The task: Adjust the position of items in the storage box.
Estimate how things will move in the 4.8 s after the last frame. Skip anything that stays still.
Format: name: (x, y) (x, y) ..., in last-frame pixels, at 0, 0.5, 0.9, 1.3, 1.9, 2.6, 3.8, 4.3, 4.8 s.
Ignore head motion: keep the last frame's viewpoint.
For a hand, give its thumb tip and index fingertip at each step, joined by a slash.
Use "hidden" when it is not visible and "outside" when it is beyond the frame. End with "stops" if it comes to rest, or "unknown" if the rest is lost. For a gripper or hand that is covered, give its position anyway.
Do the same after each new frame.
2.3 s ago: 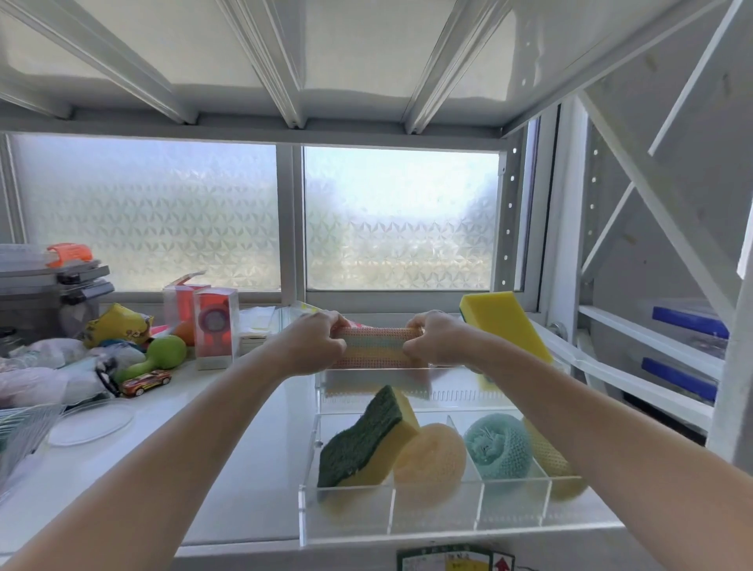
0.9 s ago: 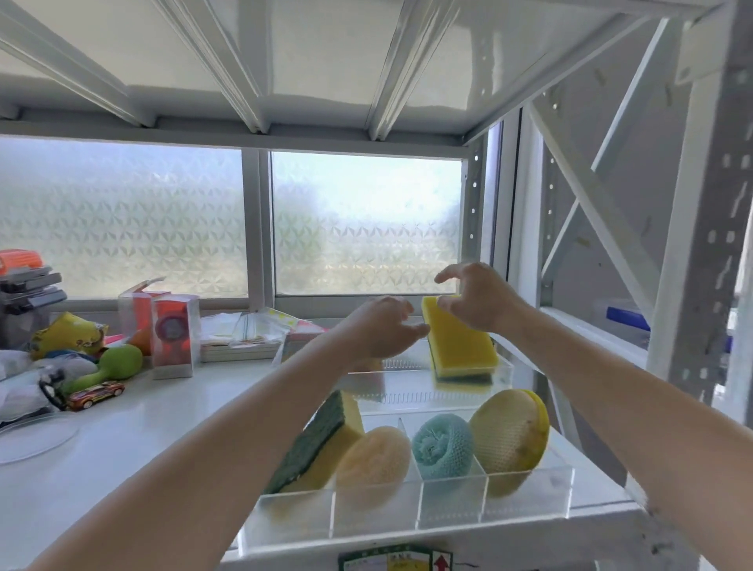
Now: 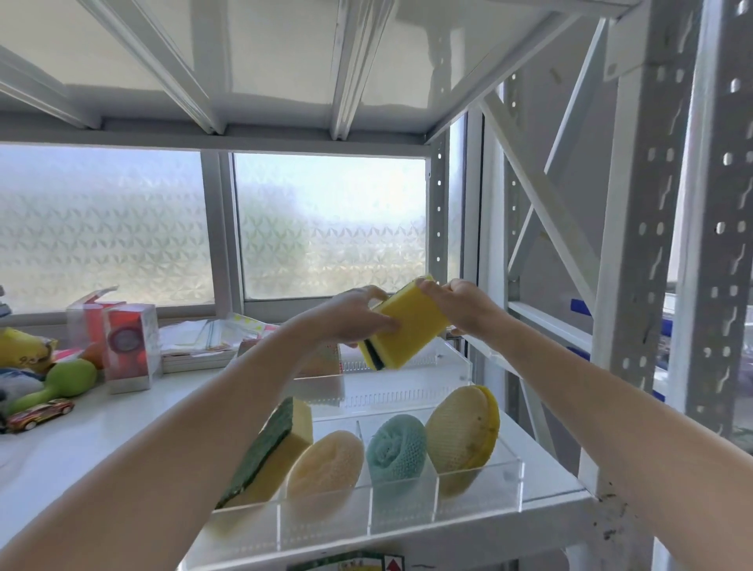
multicolored striped sponge: (315, 367) (315, 367) (315, 367) (315, 367) (315, 367) (315, 367) (241, 358) (243, 367) (245, 367)
yellow rectangular sponge stack: (404, 325) (400, 363) (414, 364) (414, 365) (409, 359) stops
left hand: (399, 321)/(390, 297) (382, 356)/(404, 326) (389, 362)/(401, 330) (391, 361)/(401, 326) (389, 358)/(388, 319) (283, 341)/(297, 310) (245, 354)/(269, 326) (247, 355)/(269, 350) (246, 355)/(270, 342)
right hand: (417, 275)/(434, 296) (416, 328)/(414, 330) (436, 329)/(428, 337) (429, 355)/(412, 333) (424, 345)/(409, 322) (335, 341)/(330, 305) (300, 360)/(304, 332) (301, 360)/(311, 357) (300, 361)/(310, 357)

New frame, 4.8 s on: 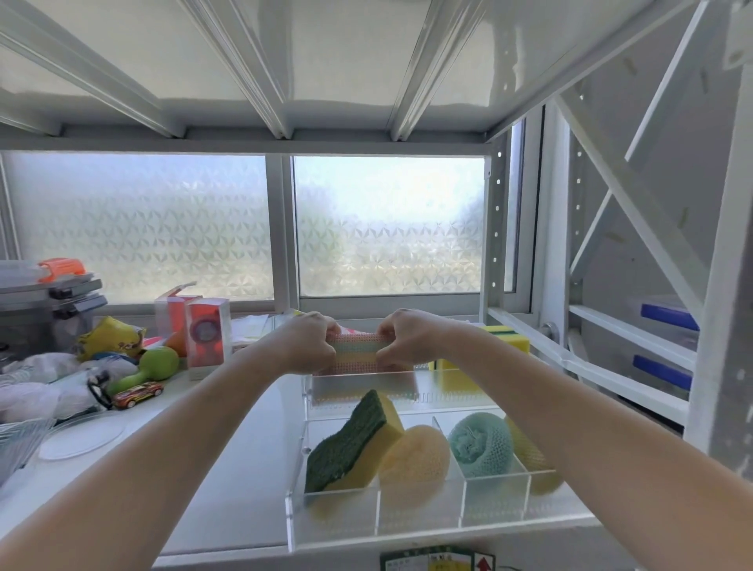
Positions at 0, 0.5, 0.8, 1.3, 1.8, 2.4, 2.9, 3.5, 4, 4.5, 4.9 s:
round yellow sponge: (534, 459) (534, 459) (534, 459) (534, 459) (534, 459) (557, 443) (572, 452) (574, 469) stops
teal mesh scrubber: (481, 447) (481, 447) (481, 447) (481, 447) (481, 447) (489, 450) (489, 453) (485, 453) (492, 482) stops
left hand: (325, 349)/(343, 337) (328, 351)/(343, 335) (340, 345)/(357, 323) (349, 353)/(366, 335) (408, 341)/(427, 312) (522, 461)/(512, 410) (501, 439)/(488, 382) (444, 440)/(438, 382) (393, 451)/(403, 409) (393, 456)/(404, 412) (395, 452)/(408, 402)
right hand: (375, 357)/(382, 353) (378, 349)/(378, 338) (458, 328)/(442, 328) (466, 343)/(439, 325) (480, 341)/(453, 298) (563, 442)/(530, 401) (522, 436)/(495, 396) (457, 460)/(439, 409) (410, 470)/(398, 421) stops

